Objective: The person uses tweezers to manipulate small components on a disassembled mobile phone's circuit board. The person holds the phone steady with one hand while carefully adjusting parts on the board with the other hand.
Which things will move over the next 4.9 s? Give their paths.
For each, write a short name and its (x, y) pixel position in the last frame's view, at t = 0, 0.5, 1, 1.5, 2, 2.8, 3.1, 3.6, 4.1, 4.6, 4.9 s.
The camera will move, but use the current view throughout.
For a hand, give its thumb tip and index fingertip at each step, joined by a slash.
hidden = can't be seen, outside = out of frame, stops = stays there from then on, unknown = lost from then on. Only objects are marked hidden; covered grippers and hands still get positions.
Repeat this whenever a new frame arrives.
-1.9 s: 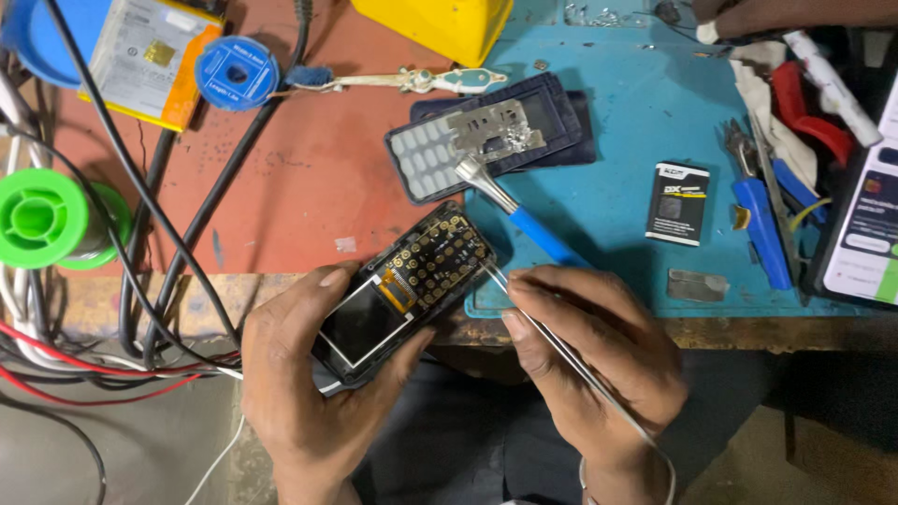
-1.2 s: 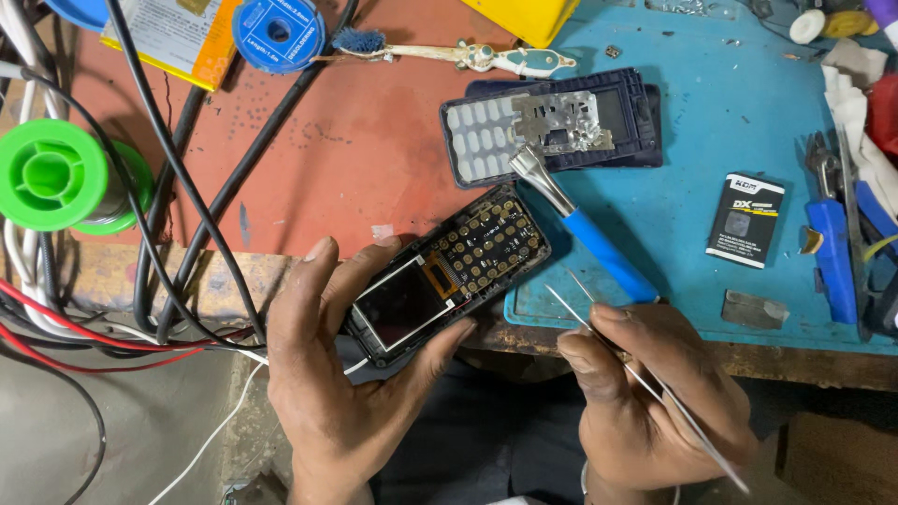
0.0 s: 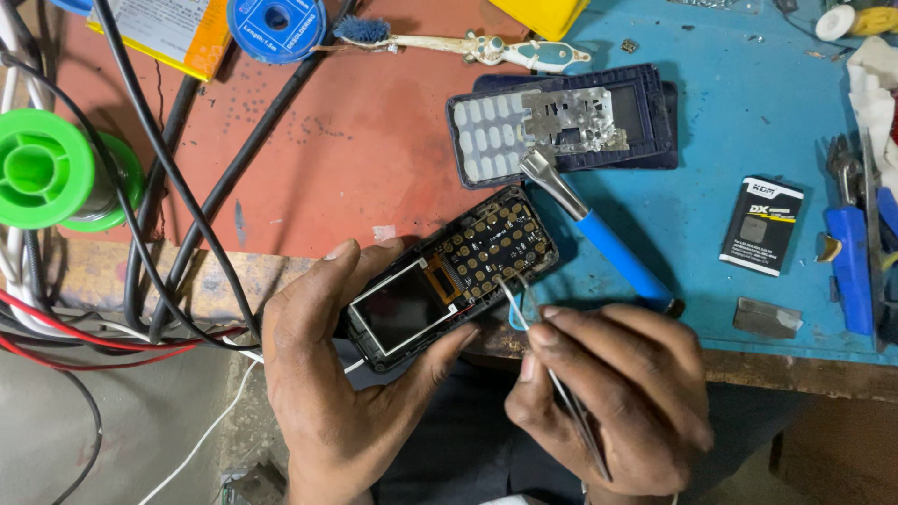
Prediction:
metal tweezers: (560, 379) (572, 376) (545, 388) (552, 388) (555, 388) (569, 379) (551, 392) (573, 377) (544, 395) (558, 389) (551, 394)
left hand: (461, 333)/(345, 256) (464, 334)/(344, 254) (463, 334)/(352, 259) (467, 332)/(355, 259) (466, 333)/(358, 262) (465, 333)/(359, 264) (466, 329)/(360, 263) stops
right hand: (534, 341)/(553, 328) (541, 338)/(560, 321) (524, 352)/(539, 335) (520, 358)/(538, 340) (526, 350)/(544, 338) (537, 339)/(553, 329) (520, 359)/(538, 344) (543, 338)/(560, 325) (517, 354)/(530, 341) (537, 349)/(551, 335) (527, 355)/(543, 343)

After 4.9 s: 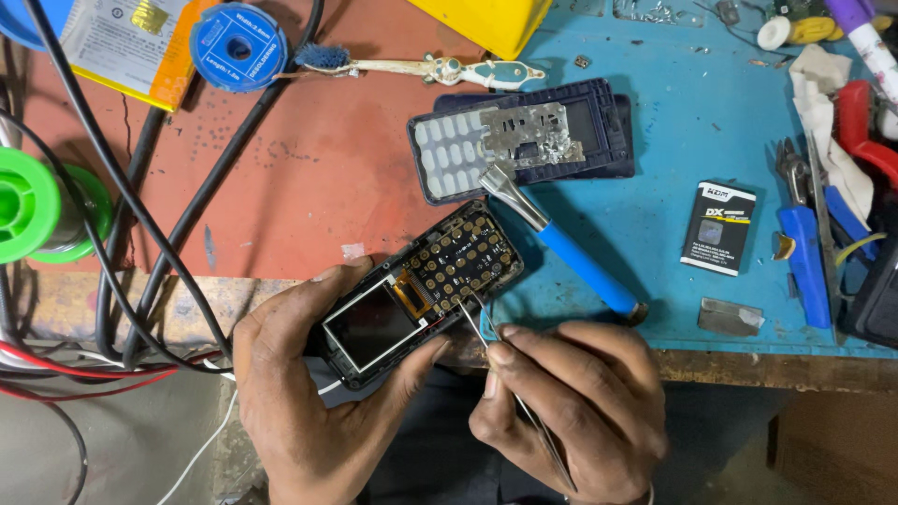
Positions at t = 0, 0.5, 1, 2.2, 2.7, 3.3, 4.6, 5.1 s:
metal tweezers: (519, 396) (541, 380) (514, 396) (529, 399) (520, 406) (518, 415) (541, 392) (533, 393)
right hand: (496, 358)/(509, 346) (510, 346)/(521, 327) (489, 361)/(501, 344) (498, 368)/(518, 347) (492, 370)/(505, 355) (488, 378)/(502, 364) (495, 361)/(517, 337) (499, 366)/(523, 343)

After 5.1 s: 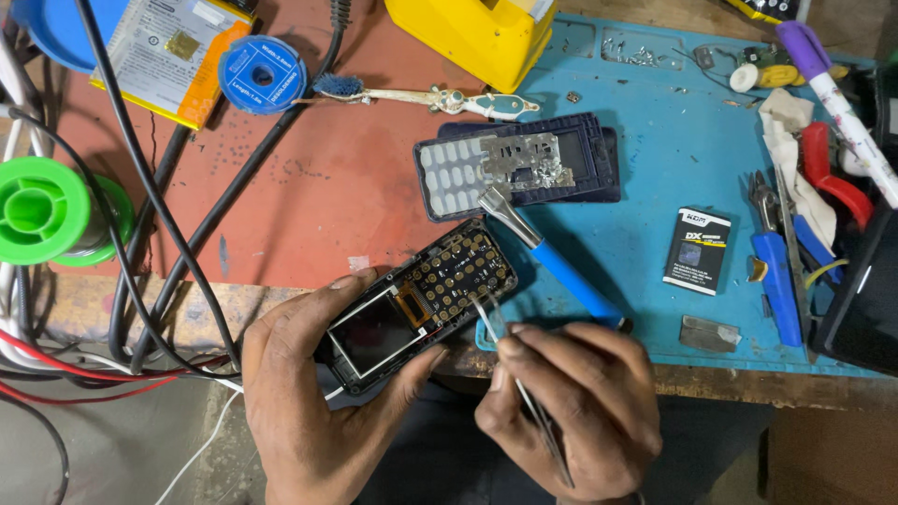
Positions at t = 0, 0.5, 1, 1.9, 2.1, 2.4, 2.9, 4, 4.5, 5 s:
metal tweezers: (526, 394) (508, 408) (533, 393) (506, 404) (501, 406) (526, 390) (501, 408) (523, 398) (506, 408) (520, 397)
right hand: (495, 371)/(517, 347) (484, 372)/(496, 354) (503, 364)/(518, 343) (483, 368)/(493, 350) (475, 377)/(488, 358) (483, 378)/(507, 347) (475, 377)/(487, 361) (489, 366)/(504, 351) (482, 378)/(494, 362) (486, 361)/(500, 344)

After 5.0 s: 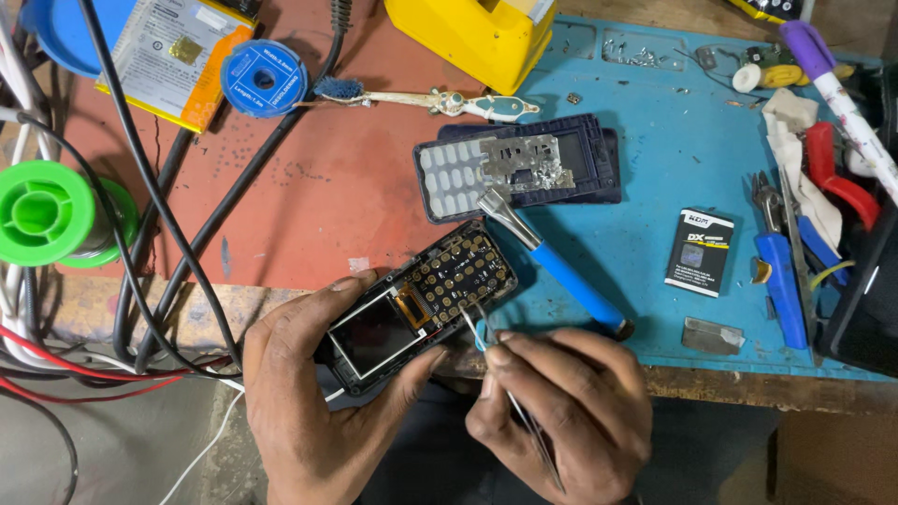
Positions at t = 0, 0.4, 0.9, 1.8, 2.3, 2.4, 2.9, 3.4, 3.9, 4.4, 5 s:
metal tweezers: (515, 401) (500, 411) (498, 397) (501, 395) (501, 392) (510, 395) (504, 394) (500, 390) stops
left hand: (433, 351)/(347, 284) (435, 354)/(348, 291) (432, 352)/(352, 303) stops
right hand: (482, 365)/(495, 348) (471, 383)/(482, 361) (481, 379)/(490, 364) (482, 387)/(490, 367) (481, 391)/(489, 372) (481, 389)/(491, 370) (483, 385)/(493, 370) (480, 387)/(488, 367) (476, 383)/(485, 367) (476, 379)/(481, 366) (476, 390)/(486, 371)

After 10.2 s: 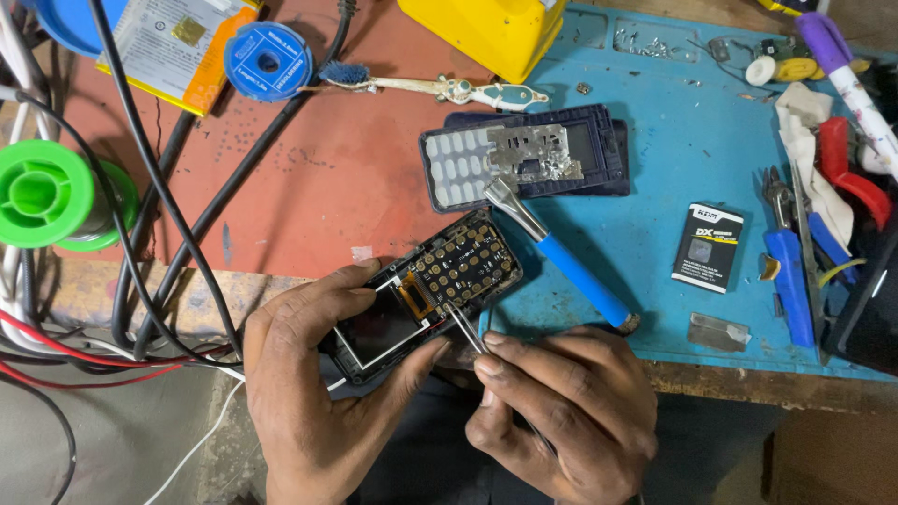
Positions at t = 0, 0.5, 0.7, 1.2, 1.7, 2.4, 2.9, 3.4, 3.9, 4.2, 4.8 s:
right hand: (487, 376)/(494, 359) (489, 384)/(493, 366) (489, 380)/(492, 361) (491, 382)/(496, 367) (491, 374)/(495, 356) (489, 378)/(494, 364) (488, 383)/(492, 365) (493, 379)/(496, 364) (492, 378)/(498, 356) (495, 383)/(503, 366) (503, 367)/(509, 349)

